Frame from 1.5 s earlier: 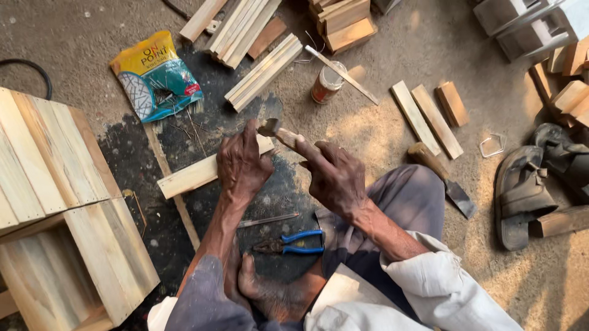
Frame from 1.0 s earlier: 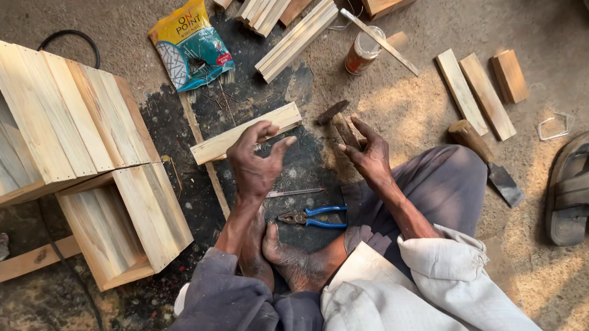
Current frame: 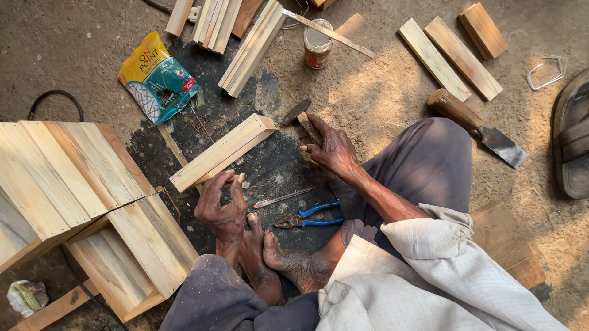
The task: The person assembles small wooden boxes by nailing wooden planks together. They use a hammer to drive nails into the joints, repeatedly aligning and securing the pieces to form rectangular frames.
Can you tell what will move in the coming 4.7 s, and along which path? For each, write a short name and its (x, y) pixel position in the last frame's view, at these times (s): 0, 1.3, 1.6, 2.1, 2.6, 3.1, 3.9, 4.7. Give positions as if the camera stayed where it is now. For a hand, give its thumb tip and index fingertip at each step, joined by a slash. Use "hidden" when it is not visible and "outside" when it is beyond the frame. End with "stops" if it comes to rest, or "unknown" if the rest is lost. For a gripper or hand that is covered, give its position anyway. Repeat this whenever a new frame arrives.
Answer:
wooden-handled hammer: (307, 126) (287, 106) (284, 115) (293, 120) (328, 129) (318, 129) (318, 129) (325, 131)
small rectangular wooden frame: (224, 154) (237, 144) (236, 146) (235, 142) (223, 147) (223, 148) (239, 164) (236, 171)
left hand: (239, 176)/(230, 171) (255, 131)/(240, 134) (255, 134)/(238, 131) (252, 134)/(238, 129) (211, 166)/(210, 166) (205, 162)/(208, 149) (241, 156)/(244, 144) (193, 127)/(194, 121)
right hand: (303, 149)/(310, 114) (300, 136)/(287, 102) (304, 138)/(287, 110) (318, 141)/(303, 112) (323, 144)/(339, 108) (309, 150)/(329, 112) (310, 154)/(328, 115) (314, 156)/(330, 116)

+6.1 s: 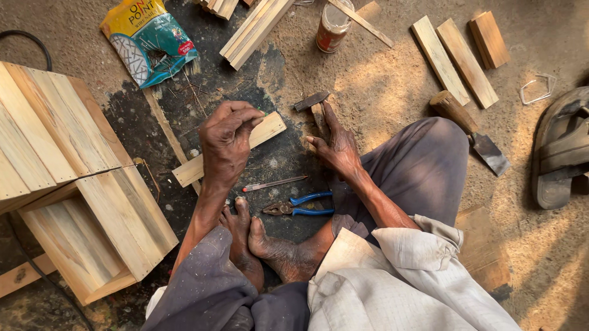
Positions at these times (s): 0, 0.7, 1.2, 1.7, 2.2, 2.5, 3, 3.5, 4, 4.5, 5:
wooden-handled hammer: (319, 118) (330, 107) (317, 118) (303, 117) (299, 118) (326, 114) (312, 122) (294, 123) (303, 129) (300, 128) (297, 121)
left hand: (260, 119)/(263, 113) (274, 116)/(272, 110) (274, 115)/(269, 108) (274, 114)/(265, 104) (273, 114)/(266, 104) (288, 136)/(269, 108) (285, 134)/(270, 112) (285, 130)/(271, 114) stops
right hand: (307, 139)/(327, 99) (322, 134)/(353, 88) (325, 142)/(351, 98) (320, 146)/(320, 115) (321, 145)/(317, 118) (334, 144)/(344, 112) (312, 150)/(319, 124) (314, 150)/(312, 124) (317, 146)/(318, 124) (317, 153)/(317, 130) (317, 146)/(314, 122)

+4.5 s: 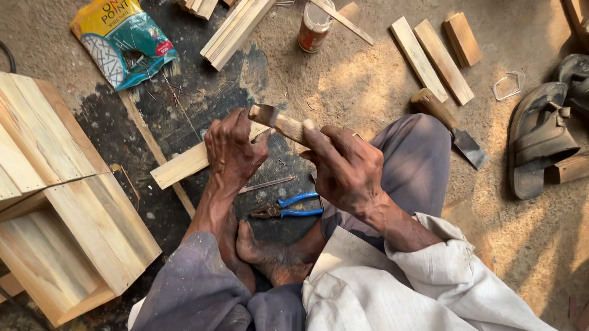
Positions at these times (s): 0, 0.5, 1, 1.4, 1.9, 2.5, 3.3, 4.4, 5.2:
wooden-handled hammer: (287, 126) (283, 119) (282, 119) (292, 118) (287, 114) (290, 118) (288, 122) (322, 126) (314, 118)
small rectangular wooden frame: (208, 154) (207, 154) (208, 153) (209, 151) (208, 151) (209, 150) (209, 151) (217, 136) (221, 142)
left hand: (265, 131)/(253, 114) (266, 131)/(254, 109) (269, 127)/(254, 113) (267, 130)/(255, 110) (268, 128)/(260, 114) (267, 128)/(257, 112) (270, 129)/(260, 109) (181, 166)/(168, 144) (241, 145)/(204, 121)
right hand: (305, 150)/(304, 126) (305, 145)/(301, 119) (304, 147)/(297, 120) (309, 138)/(303, 119) (306, 138)/(300, 113) (305, 141)/(302, 118) (303, 143)/(298, 121) (311, 143)/(326, 112) (308, 140)/(320, 106)

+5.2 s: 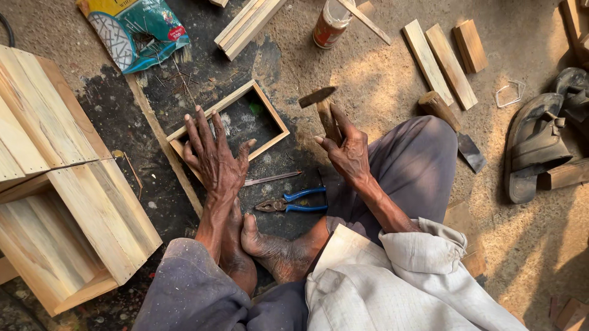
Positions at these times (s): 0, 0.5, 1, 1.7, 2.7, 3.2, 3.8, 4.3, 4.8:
wooden-handled hammer: (325, 115) (292, 89) (303, 108) (328, 112) (314, 110) (254, 139) (346, 119) (320, 134) (293, 121)
small rectangular wooden frame: (229, 133) (229, 132) (228, 135) (224, 136) (223, 138) (247, 140) (231, 136) (213, 146) (215, 146)
left hand: (249, 137)/(212, 111) (244, 136)/(213, 110) (242, 137)/(213, 111) (220, 138)/(170, 121) (209, 127)/(179, 113) (250, 145)/(224, 123) (207, 157)/(180, 137) (224, 146)/(217, 140) (235, 135)/(221, 137)
right hand: (317, 136)/(332, 103) (293, 113)/(298, 80) (301, 128)/(308, 97) (323, 132)/(330, 104) (314, 135)/(328, 95) (292, 164)/(263, 140) (346, 144)/(359, 109) (327, 156)/(330, 126) (308, 145)/(300, 119)

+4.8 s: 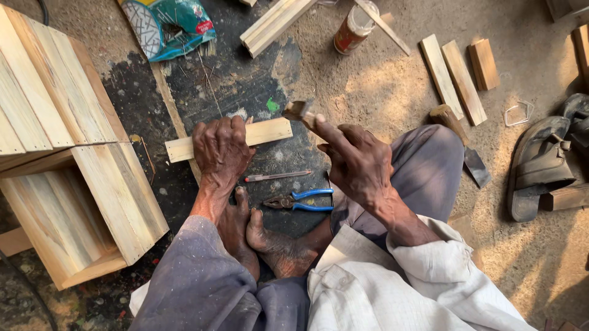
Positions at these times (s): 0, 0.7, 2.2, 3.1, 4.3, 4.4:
wooden-handled hammer: (310, 120) (300, 122) (249, 121) (316, 132) (286, 96) (296, 100)
left hand: (248, 131)/(236, 132) (254, 133)/(240, 129) (249, 135)/(241, 137) (228, 126)/(223, 116) (252, 130)/(237, 103) (251, 132)/(233, 104)
right hand: (322, 145)/(318, 119) (311, 150)/(304, 120) (264, 151)/(258, 114) (311, 145)/(319, 126) (295, 124)/(291, 97) (297, 121)/(306, 91)

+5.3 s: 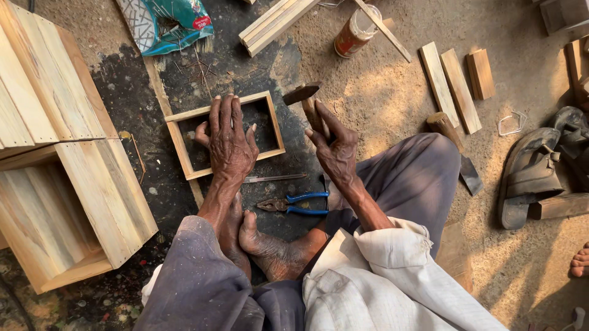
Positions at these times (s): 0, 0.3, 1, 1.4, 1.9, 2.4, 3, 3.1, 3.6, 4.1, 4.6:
wooden-handled hammer: (310, 110) (329, 135) (300, 144) (257, 125) (182, 110) (321, 106) (344, 127) stops
small rectangular wooden frame: (226, 135) (236, 123) (235, 122) (241, 120) (247, 118) (239, 121) (226, 124) (225, 124) (228, 123) (221, 132) (227, 130)
left hand: (252, 128)/(235, 99) (264, 115)/(244, 86) (262, 119)/(243, 88) (256, 132)/(236, 96) (268, 129)/(239, 100) (260, 132)/(240, 102) (163, 110)/(162, 108) (161, 111)/(161, 106) (167, 112)/(166, 108) (163, 125)/(161, 121) (170, 124)/(159, 115)
right hand: (309, 131)/(320, 102) (325, 153)/(336, 123) (311, 168)/(309, 145) (272, 146)/(266, 119) (212, 120)/(185, 96) (321, 123)/(327, 97) (277, 146)/(271, 130) (280, 149)/(270, 134) (280, 146)/(273, 133) (278, 150)/(267, 136) (287, 145)/(270, 131)

